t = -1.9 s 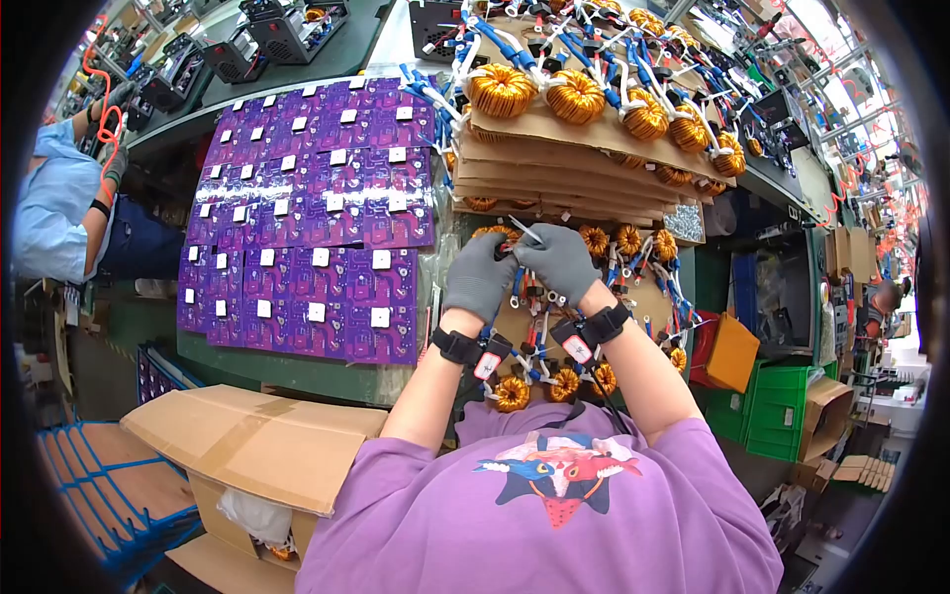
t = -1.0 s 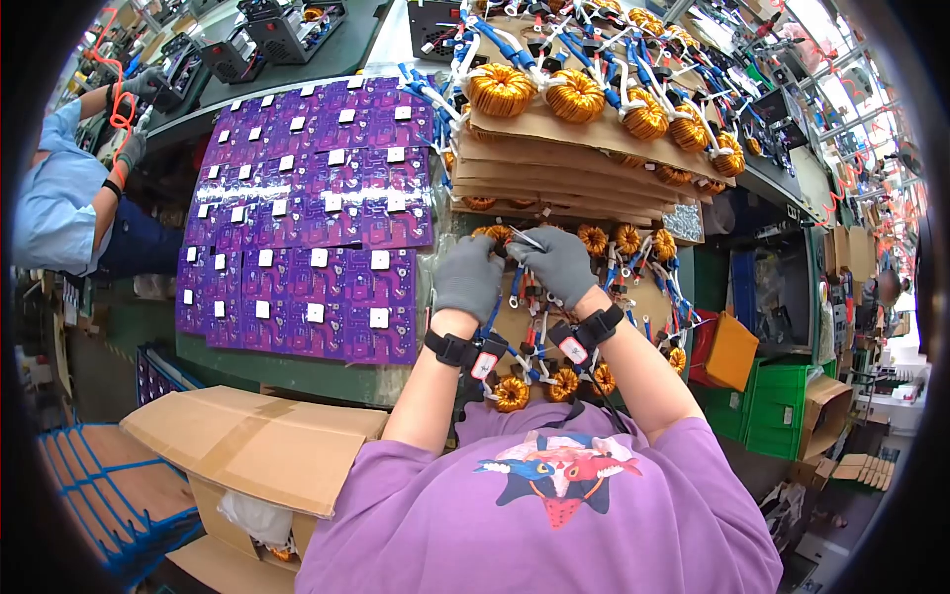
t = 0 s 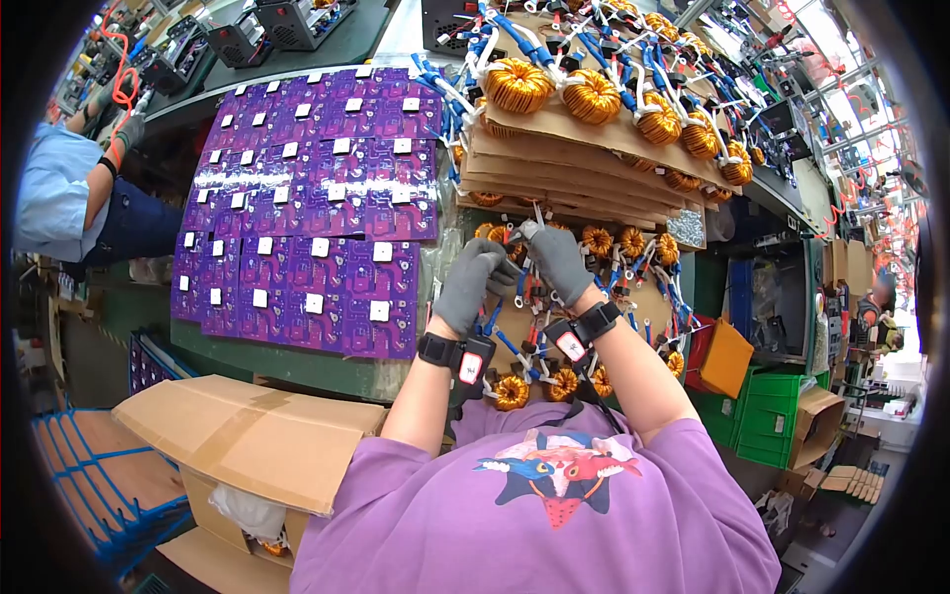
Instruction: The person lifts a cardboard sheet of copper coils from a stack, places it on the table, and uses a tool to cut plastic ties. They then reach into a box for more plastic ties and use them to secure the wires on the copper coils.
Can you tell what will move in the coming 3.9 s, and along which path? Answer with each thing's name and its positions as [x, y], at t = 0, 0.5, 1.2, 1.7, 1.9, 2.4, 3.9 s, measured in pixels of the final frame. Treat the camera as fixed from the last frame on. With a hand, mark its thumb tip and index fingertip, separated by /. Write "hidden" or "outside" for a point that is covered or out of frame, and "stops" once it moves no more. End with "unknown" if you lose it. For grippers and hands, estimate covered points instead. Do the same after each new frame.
small bunch of white zip ties: [540, 224] [551, 222] [553, 253] [601, 279] [621, 281] [608, 261] [583, 246]
left hand: [496, 262]/[505, 256] [506, 249]/[507, 250] [504, 255]/[504, 238] [535, 298]/[544, 286] [553, 294]/[555, 279] [575, 269]/[562, 246] [551, 259]/[545, 255]
right hand: [521, 230]/[518, 243] [525, 230]/[518, 237] [527, 267]/[522, 267] [599, 279]/[590, 282] [616, 285]/[609, 287] [593, 275]/[592, 275] [564, 260]/[573, 256]

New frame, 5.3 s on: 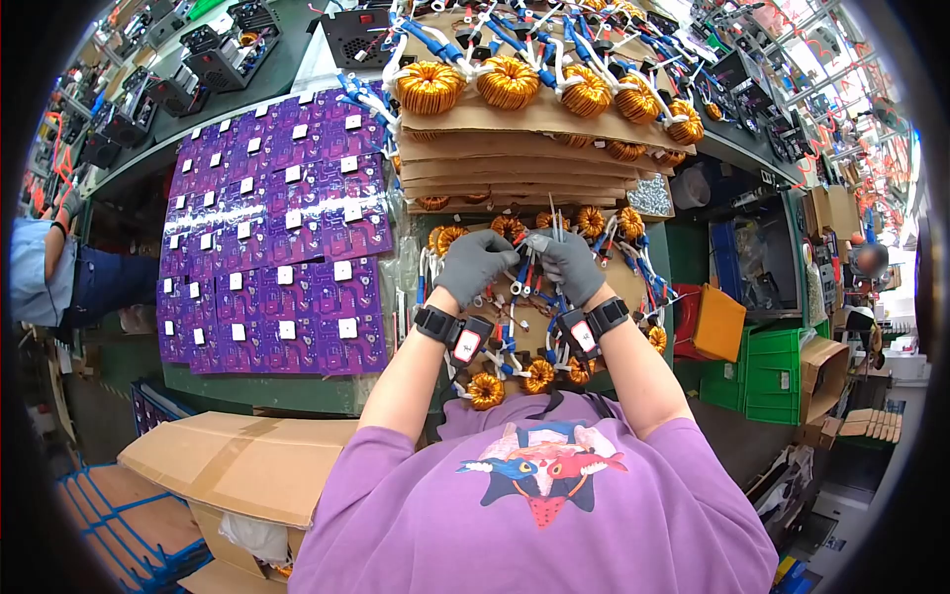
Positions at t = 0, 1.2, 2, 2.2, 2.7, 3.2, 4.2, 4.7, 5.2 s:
small bunch of white zip ties: [557, 229] [611, 265] [614, 252] [612, 244] [603, 234] [584, 234] [598, 231] [590, 243] [655, 261]
left hand: [514, 257]/[508, 253] [546, 283]/[565, 270] [566, 246]/[563, 223] [561, 243]/[557, 221] [562, 243]/[553, 219] [550, 238]/[548, 226] [561, 240]/[554, 237] [557, 240]/[565, 221] [573, 305]/[559, 276]
right hand: [534, 238]/[527, 239] [606, 265]/[599, 268] [602, 252]/[599, 257] [599, 245]/[598, 247] [590, 237]/[592, 240] [565, 238]/[573, 240] [582, 230]/[575, 233] [565, 244]/[562, 243] [654, 260]/[637, 257]

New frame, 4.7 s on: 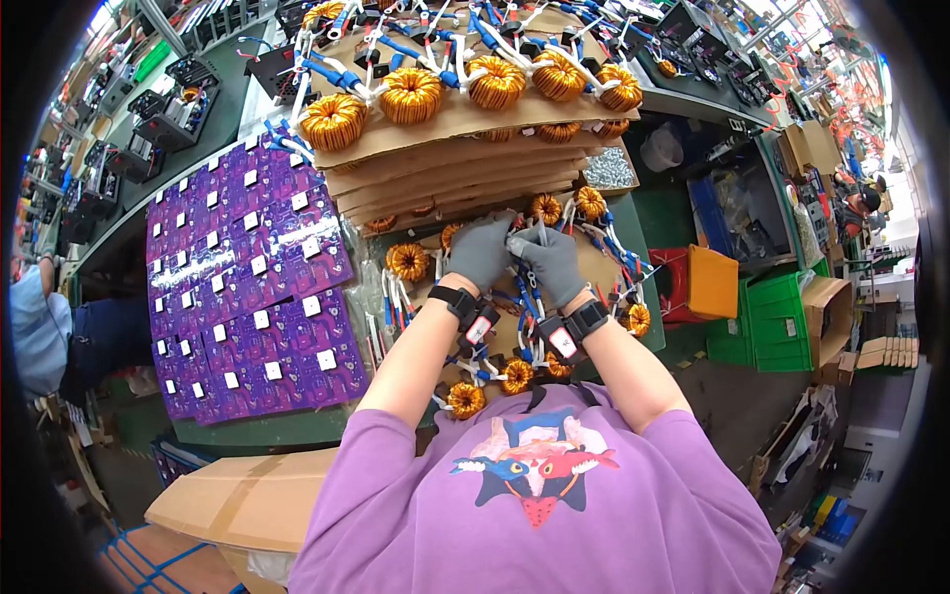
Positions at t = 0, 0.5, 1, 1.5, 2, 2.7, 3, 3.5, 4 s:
small bunch of white zip ties: [542, 235] [615, 241] [582, 228] [577, 237] [605, 241] [588, 231] [582, 229] [578, 232] [594, 229]
left hand: [509, 238]/[514, 217] [535, 302]/[517, 275] [545, 271]/[549, 266] [551, 262]/[563, 248] [564, 245]/[561, 227] [565, 243]/[559, 224] [567, 241]/[560, 221] [550, 237]/[544, 232] [560, 231]/[561, 238]
right hand: [516, 242]/[513, 241] [614, 240]/[597, 240] [584, 228]/[577, 223] [575, 239]/[568, 245] [604, 240]/[593, 238] [576, 241]/[576, 244] [572, 237]/[574, 242] [560, 239]/[569, 239] [582, 229]/[569, 231]

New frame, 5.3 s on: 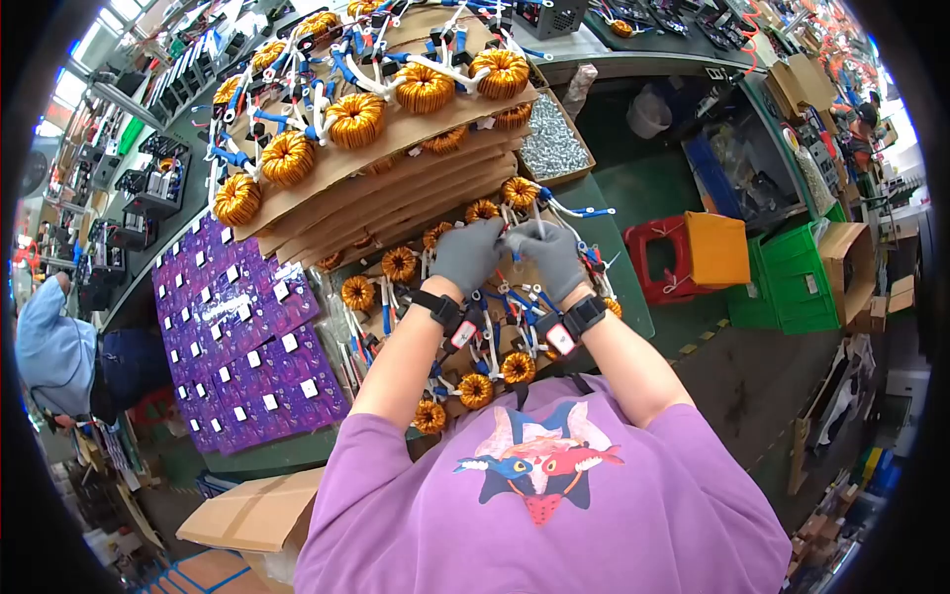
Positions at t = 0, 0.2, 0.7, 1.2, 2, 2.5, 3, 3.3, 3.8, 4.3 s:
small bunch of white zip ties: [540, 229] [534, 242] [579, 247] [577, 256] [558, 226] stops
left hand: [501, 244]/[500, 227] [506, 253]/[502, 237] [529, 251]/[538, 247] [522, 252]/[542, 236] [536, 229]/[538, 213] [535, 226]/[532, 205] [538, 224]/[534, 202] [531, 222]/[529, 200] [538, 230]/[527, 236] [532, 224]/[530, 222]
right hand: [512, 238]/[510, 235] [510, 252]/[505, 249] [577, 248]/[570, 248] [576, 255]/[573, 255] [553, 231]/[554, 235] [555, 224]/[560, 236] [547, 221]/[548, 223] [539, 219]/[543, 221] [536, 216]/[546, 216] [551, 214]/[543, 210]

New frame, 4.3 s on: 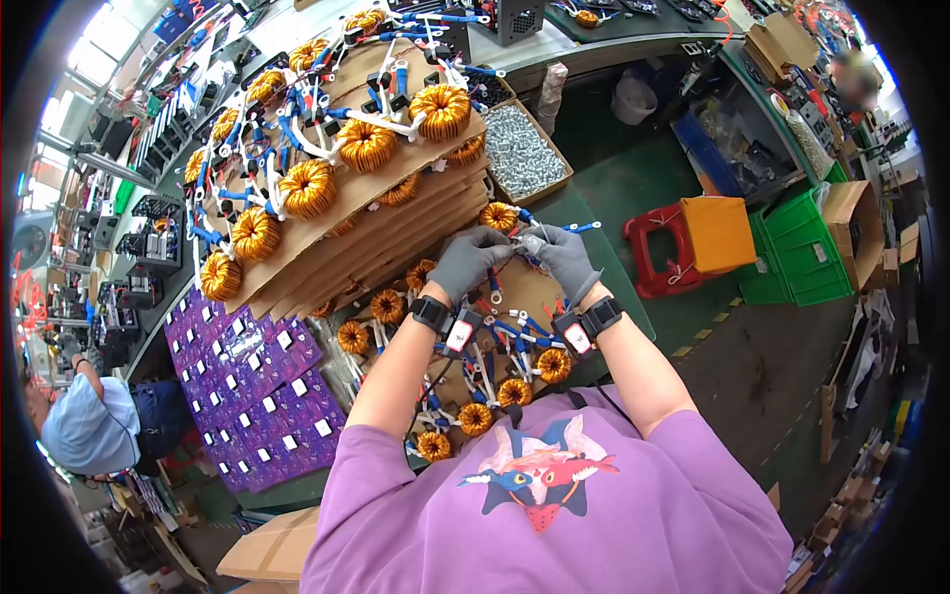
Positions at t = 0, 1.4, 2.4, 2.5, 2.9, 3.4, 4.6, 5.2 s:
cardboard sheet of copper coils: [462, 334] [462, 334] [472, 349] [480, 354] [499, 352] [273, 129] stops
small bunch of white zip ties: [534, 244] [636, 314] [610, 332] [620, 340] [729, 320] [555, 81] [496, 91] [633, 264]
left hand: [508, 253]/[506, 250] [317, 337]/[319, 340] [348, 337]/[348, 329] [349, 339]/[346, 325] [285, 331]/[295, 314] [123, 145]/[137, 134] [173, 282]/[165, 268] [488, 393]/[482, 380]
right hand: [527, 239]/[519, 234] [632, 313]/[631, 309] [606, 327]/[599, 340] [615, 335]/[607, 347] [724, 313]/[704, 317] [547, 69]/[521, 102] [488, 82]/[481, 99] [634, 262]/[620, 261]

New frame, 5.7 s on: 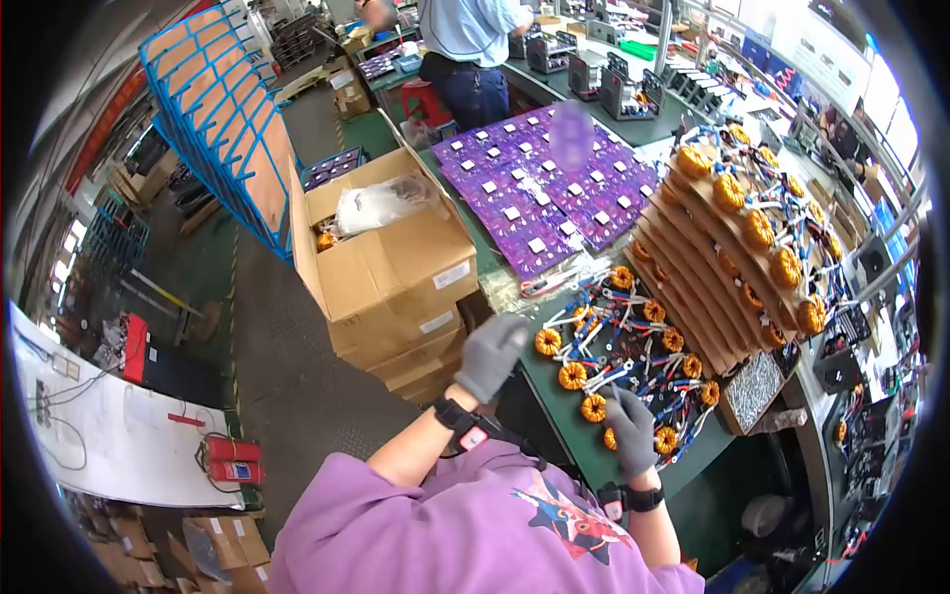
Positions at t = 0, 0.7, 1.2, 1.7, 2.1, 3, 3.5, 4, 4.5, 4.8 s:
small bunch of white zip ties: [616, 396] hidden hidden [417, 200] [433, 220] [673, 393] [685, 432] [680, 417] [679, 412] [629, 427]
handful of white zip ties: hidden hidden [397, 174] [403, 193] [413, 198] [692, 354] [689, 376] [686, 411] [683, 410] [629, 427]
left hand: [521, 332]/[523, 322] [381, 228]/[381, 222] [398, 224]/[411, 223] [406, 190]/[424, 186] [420, 204]/[435, 204] [682, 374]/[689, 382] [699, 379]/[703, 375] [660, 421]/[673, 406] [658, 383]/[675, 393] [645, 422]/[652, 408]
right hand: [611, 403]/[602, 394] [387, 209]/[379, 203] [403, 171]/[409, 177] [415, 205]/[421, 203] [424, 233]/[441, 233] [667, 393]/[649, 393] [686, 430]/[672, 443] [683, 408]/[672, 412] [677, 405]/[674, 394] [617, 431]/[611, 425]

